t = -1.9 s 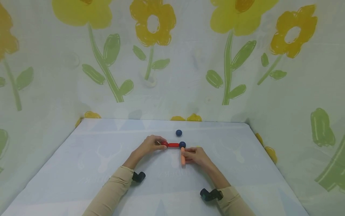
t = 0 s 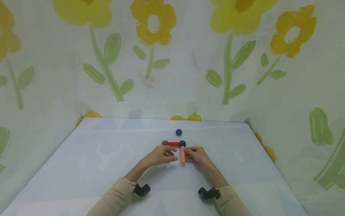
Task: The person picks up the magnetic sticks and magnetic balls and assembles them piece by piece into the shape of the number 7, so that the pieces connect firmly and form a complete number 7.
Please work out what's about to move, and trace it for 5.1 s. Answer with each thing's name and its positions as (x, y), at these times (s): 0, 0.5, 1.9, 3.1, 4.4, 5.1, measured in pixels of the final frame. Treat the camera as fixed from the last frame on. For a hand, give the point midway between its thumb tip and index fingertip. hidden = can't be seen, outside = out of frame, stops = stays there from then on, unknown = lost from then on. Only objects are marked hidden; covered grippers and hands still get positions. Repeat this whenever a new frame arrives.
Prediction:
left hand: (176, 156) (181, 154) stops
right hand: (183, 150) (184, 152) (184, 151) (183, 154) (198, 149) (198, 149)

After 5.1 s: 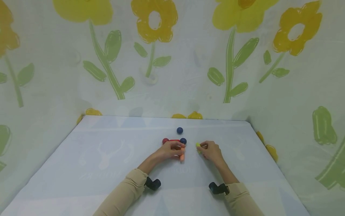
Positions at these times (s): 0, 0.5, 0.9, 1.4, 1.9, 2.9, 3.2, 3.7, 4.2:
yellow-green magnetic stick: (198, 148) (199, 148) (200, 149) (199, 151) (197, 152) (193, 156) (191, 158) (188, 162) (185, 167)
right hand: (198, 148) (199, 149) (200, 150) (198, 151) (197, 152) (192, 156) (189, 158) (186, 162) (183, 167)

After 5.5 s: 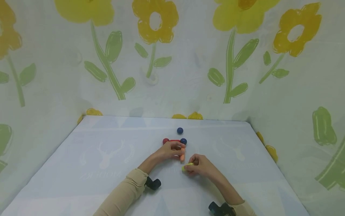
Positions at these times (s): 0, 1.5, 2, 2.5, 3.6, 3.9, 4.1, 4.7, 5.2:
left hand: (183, 151) (183, 151) (183, 151) (183, 151) (181, 148) (180, 149) (181, 148) (180, 133) (177, 131)
right hand: (186, 167) (181, 166) (180, 165) (180, 162) stops

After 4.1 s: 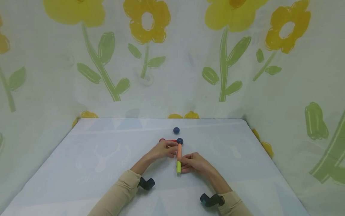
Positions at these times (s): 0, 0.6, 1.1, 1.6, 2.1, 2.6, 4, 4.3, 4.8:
dark blue magnetic ball: (176, 130) (176, 130) (176, 130) (176, 130) (176, 130) (176, 130) (169, 128) (167, 130) (167, 136)
left hand: (177, 148) (175, 133) (173, 131) (175, 131) (177, 130) (177, 132) (170, 130) (168, 132) (168, 138)

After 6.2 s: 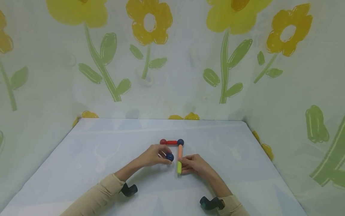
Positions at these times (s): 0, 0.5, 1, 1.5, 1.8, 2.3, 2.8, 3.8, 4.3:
dark blue magnetic ball: (170, 157) (169, 163) (170, 168) (172, 173) (174, 174) stops
left hand: (170, 159) (169, 165) (170, 170) (172, 176) (173, 178) stops

